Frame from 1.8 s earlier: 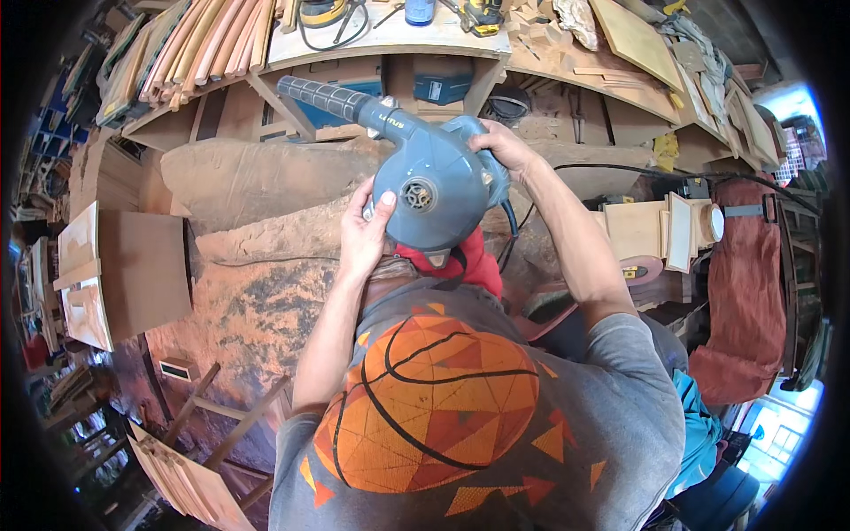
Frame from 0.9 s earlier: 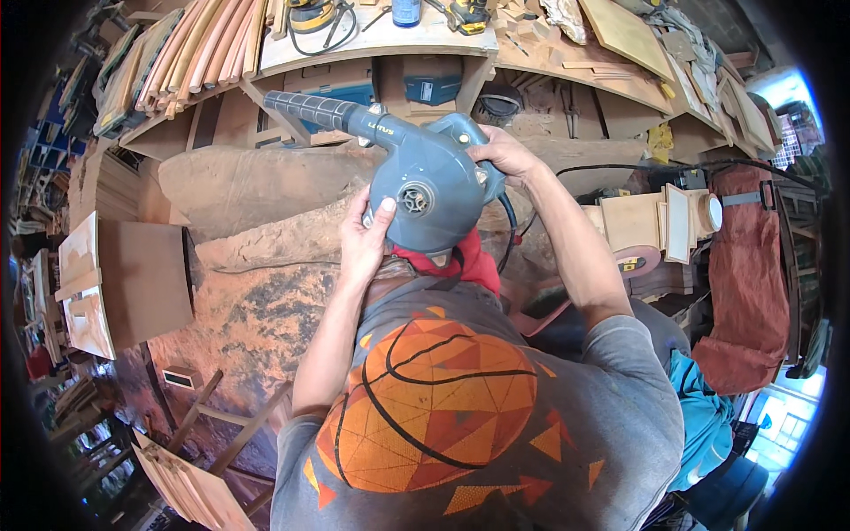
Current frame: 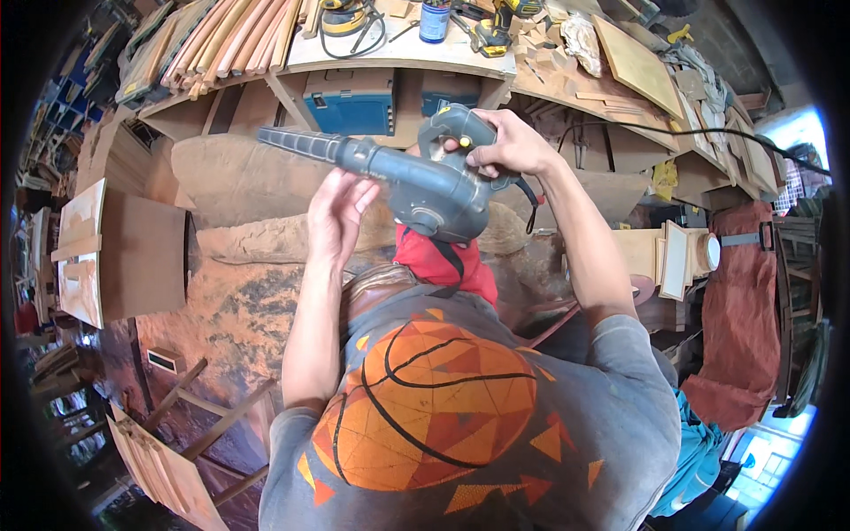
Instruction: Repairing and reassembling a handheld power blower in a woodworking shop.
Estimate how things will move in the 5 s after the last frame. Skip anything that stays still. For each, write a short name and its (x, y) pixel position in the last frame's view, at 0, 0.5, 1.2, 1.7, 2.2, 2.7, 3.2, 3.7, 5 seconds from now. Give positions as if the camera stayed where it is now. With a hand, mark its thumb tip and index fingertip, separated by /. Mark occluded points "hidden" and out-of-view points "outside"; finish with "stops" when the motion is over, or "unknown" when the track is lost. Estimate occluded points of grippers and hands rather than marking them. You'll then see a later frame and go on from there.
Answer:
blue-grey handheld power blower: (428, 186) (446, 174) (441, 182) (441, 187) (439, 202) (441, 210) (453, 187) (462, 168) (454, 218)
left hand: (331, 174)/(355, 163) (373, 169)/(369, 157) (377, 187)/(366, 174) (356, 175)/(359, 137) (355, 195)/(353, 173) (354, 211)/(351, 191) (370, 201)/(361, 177) (366, 188)/(360, 154) (386, 263)/(388, 227)
right hand: (477, 161)/(455, 135) (473, 141)/(459, 129) (465, 147)/(450, 133) (464, 151)/(445, 133) (459, 160)/(438, 144) (459, 170)/(439, 156) (455, 147)/(452, 123) (458, 126)/(460, 113) (479, 171)/(475, 145)

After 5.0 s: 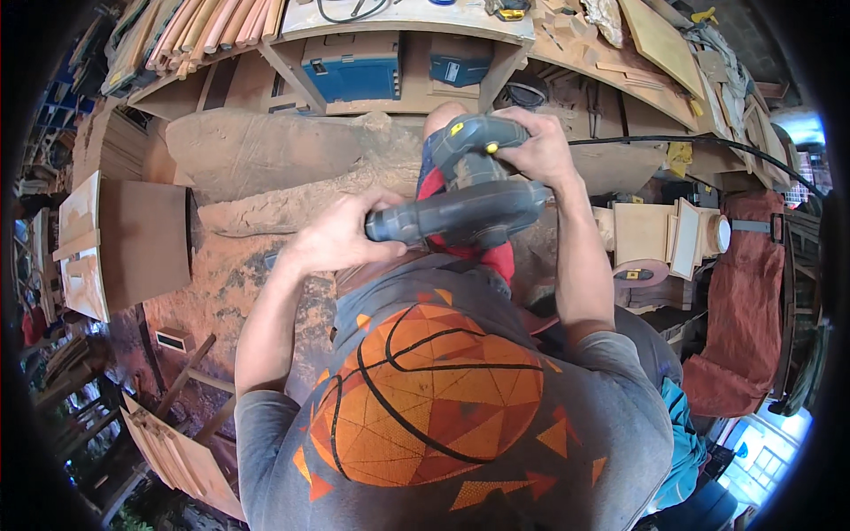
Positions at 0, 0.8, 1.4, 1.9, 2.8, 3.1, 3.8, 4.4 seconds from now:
blue-grey handheld power blower: (471, 202) (464, 156) (379, 107) (401, 112) (443, 63) (435, 99) (441, 152) (468, 155)
yellow DeWalt cordless drill: (509, 7) (509, 7) (509, 7) (509, 7) outside outside (612, 84) outside
left hand: (399, 253)/(400, 211) (375, 195)/(375, 128) (322, 165)/(324, 139) (338, 167)/(332, 141) (403, 111)/(386, 106) (398, 153)/(377, 138) (398, 198)/(401, 158) (435, 197)/(455, 168)
right hand: (498, 148)/(494, 120) (456, 114)/(454, 78) (519, 100)/(539, 79) (552, 97)/(570, 95) outside (600, 5)/(599, 4) (575, 96)/(588, 83) (600, 59)/(626, 18)

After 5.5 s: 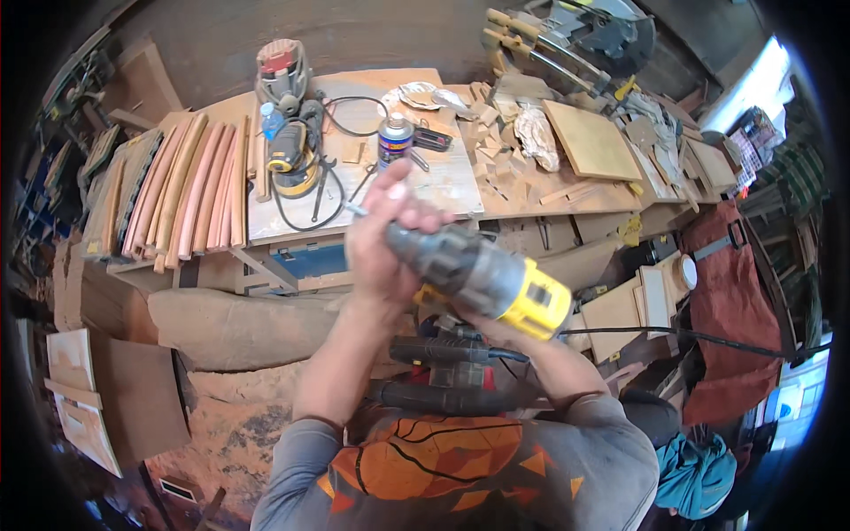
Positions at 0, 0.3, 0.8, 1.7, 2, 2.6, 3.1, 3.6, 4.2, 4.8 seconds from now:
yellow DeWalt cordless drill: (494, 283) (455, 323) (453, 317) (497, 278) (478, 301) (487, 320) (492, 311) (511, 325) (520, 336) (523, 321)
short silver screwdriver bit: (356, 208) (349, 235) (364, 227) (383, 227) (369, 224) (423, 223) (436, 203) (446, 188) (453, 178) (453, 178)
long black and silver drill bit: (497, 192) (497, 192) (497, 192) (497, 192) (497, 192) (497, 192) (497, 192) (497, 192) (499, 183) (501, 171)
left hand: (385, 197)/(408, 161) (385, 222)/(393, 223) (403, 227)/(405, 228) (406, 236)/(427, 168) (397, 204)/(411, 193) (384, 249)/(419, 231) (418, 212)/(439, 209) (446, 183)/(440, 183) (495, 198)/(490, 198) (477, 173)/(477, 176)
right hand: (459, 301)/(451, 271) (462, 300)/(445, 269) (465, 306)/(449, 274) (465, 312)/(455, 282) (445, 324)/(440, 285) (466, 321)/(468, 285) (464, 317)/(492, 269) (498, 310)/(513, 287) (509, 339)/(537, 313) (510, 317)/(535, 293)

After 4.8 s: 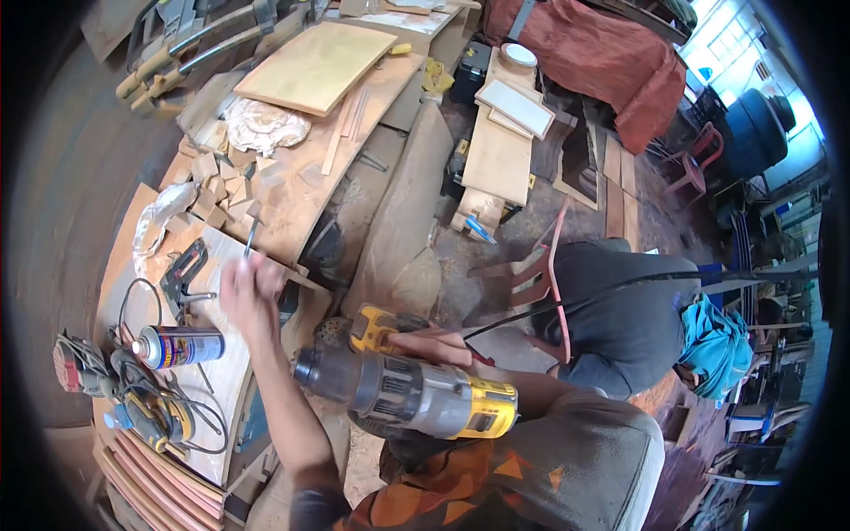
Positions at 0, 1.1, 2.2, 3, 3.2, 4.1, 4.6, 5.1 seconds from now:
yellow DeWalt cordless drill: (418, 392) (396, 388) (409, 407) (409, 413) (412, 400) (406, 427) stops
long black and silver drill bit: (250, 239) (204, 423) (210, 444) (220, 439) (217, 436) (247, 379) stops
left hand: (239, 264)/(243, 262) (211, 451)/(204, 424) (215, 473)/(222, 448) (229, 479)/(256, 454) (227, 477)/(252, 453) (296, 448)/(256, 398) (311, 444)/(274, 408) (308, 438)/(287, 436)
right hand: (407, 373)/(401, 333) (361, 353)/(332, 373) (361, 358)/(335, 404) (380, 405)/(366, 413) (379, 383)/(366, 388) (369, 386)/(354, 398) (364, 373)/(355, 397) (361, 367)/(355, 395)

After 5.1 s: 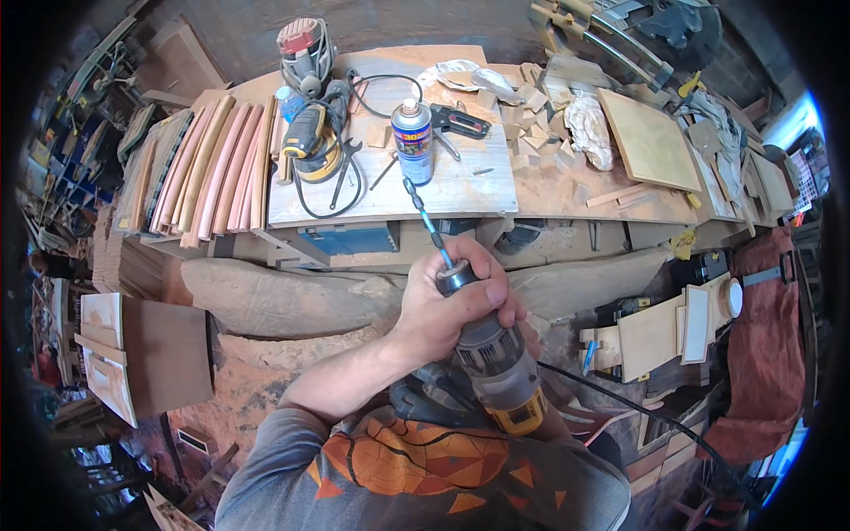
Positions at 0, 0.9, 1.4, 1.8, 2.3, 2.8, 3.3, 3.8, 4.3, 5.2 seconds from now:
blue-grey handheld power blower: (438, 398) (444, 392) (400, 358) (397, 316) (414, 339) stops
yellow DeWalt cordless drill: (499, 365) (563, 302) (655, 375) (579, 382) (563, 394) (541, 399) (539, 400) (536, 404) (531, 405) (532, 398)
long black and silver drill bit: (426, 219) (516, 148) (475, 252) (443, 324) (441, 338) (430, 346) (430, 344) (429, 349) hidden hidden
left hand: (500, 291)/(483, 273) (416, 422)/(432, 348) (413, 310)/(389, 284) (408, 263)/(384, 250) (415, 282)/(393, 258) (414, 291)/(395, 263) (416, 288)/(398, 262) (416, 289)/(397, 263) (416, 291)/(399, 264) (411, 286)/(394, 260)
right hand: (509, 310)/(480, 316) (510, 311)/(522, 271) (587, 412)/(627, 319) (540, 421)/(547, 399) (525, 431)/(532, 408) (507, 433)/(515, 423) (505, 432)/(509, 404) (500, 436)/(504, 408) (492, 438)/(498, 415) (496, 426)/(497, 409)

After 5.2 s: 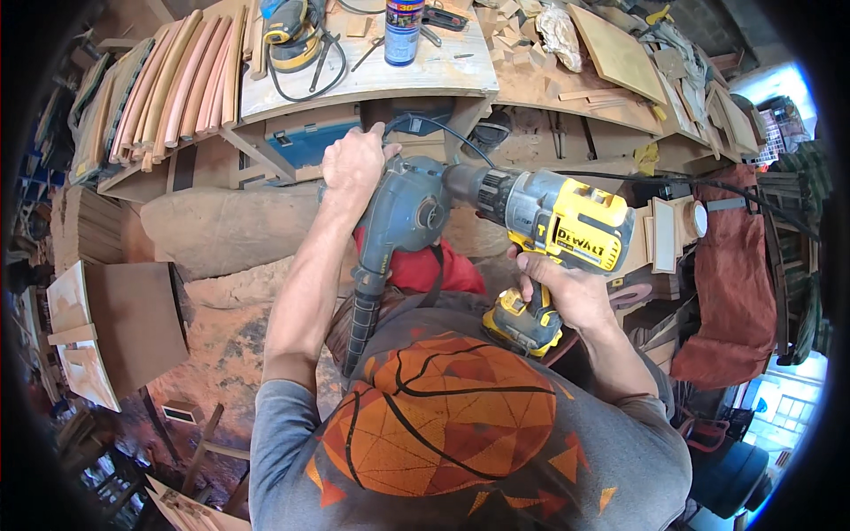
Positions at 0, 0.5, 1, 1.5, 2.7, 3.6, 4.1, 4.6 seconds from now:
blue-grey handheld power blower: (406, 207) (404, 199) (400, 197) (398, 199) (393, 188) stops
yellow DeWalt cordless drill: (554, 226) (547, 222) (539, 219) (547, 217) (560, 220) (566, 208) (563, 206) (571, 193)
left hand: (401, 149)/(379, 129) (387, 136)/(384, 127) (396, 173)/(395, 146) (385, 165)/(391, 151) (370, 152)/(372, 143) (378, 155)/(380, 146) (370, 152)/(374, 144) (369, 148)/(372, 139)
right hand: (522, 262)/(517, 246) (515, 258)/(512, 248) (511, 254)/(511, 233) (521, 262)/(526, 232) (535, 245)/(538, 235) (542, 238)/(541, 226) (539, 236)/(538, 232) (548, 228)/(551, 224)

